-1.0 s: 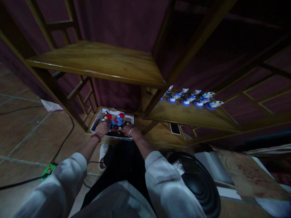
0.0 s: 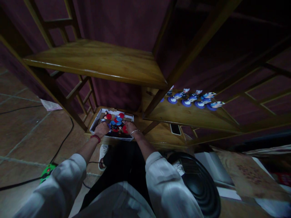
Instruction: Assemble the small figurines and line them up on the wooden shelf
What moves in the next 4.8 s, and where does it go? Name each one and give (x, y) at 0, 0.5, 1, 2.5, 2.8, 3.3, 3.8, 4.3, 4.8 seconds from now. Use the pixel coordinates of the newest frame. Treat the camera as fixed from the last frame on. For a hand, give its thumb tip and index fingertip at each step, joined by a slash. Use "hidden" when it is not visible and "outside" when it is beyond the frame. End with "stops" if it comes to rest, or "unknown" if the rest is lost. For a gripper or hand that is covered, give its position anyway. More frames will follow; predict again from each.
purple round figurine base: hidden hidden hidden hidden hidden (110, 130) (113, 128) (114, 128) (116, 128)
right hand: (125, 125)/(122, 125) (128, 122)/(125, 120) (124, 127)/(122, 127) (124, 133)/(123, 132) (124, 129)/(121, 126) (126, 127)/(122, 123) (121, 129)/(119, 125) (117, 133)/(116, 128) (119, 130)/(119, 129)

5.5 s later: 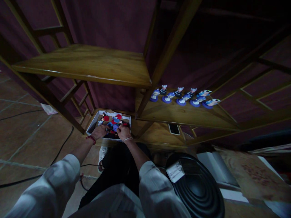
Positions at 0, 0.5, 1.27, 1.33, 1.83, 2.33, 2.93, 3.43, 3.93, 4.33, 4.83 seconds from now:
small white and blue duck figurine: hidden hidden (109, 131) (109, 131) (109, 131) (111, 130) (114, 129) (115, 128) (118, 126) stops
right hand: (118, 129)/(118, 130) (117, 129)/(117, 129) (118, 129)/(118, 129) (118, 129)/(118, 129) (118, 129)/(116, 126) (118, 130)/(116, 127) (118, 129)/(116, 126) (115, 129)/(115, 126) (118, 128)/(119, 122) (118, 126)/(119, 122) unknown

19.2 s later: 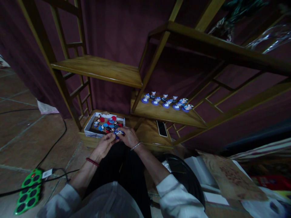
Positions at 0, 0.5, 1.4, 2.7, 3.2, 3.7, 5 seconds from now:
right hand: (118, 133)/(115, 130) (118, 133)/(116, 131) (119, 134)/(117, 133) (120, 132)/(118, 125) (121, 132)/(118, 125) (120, 132)/(118, 127) (120, 131)/(118, 127)

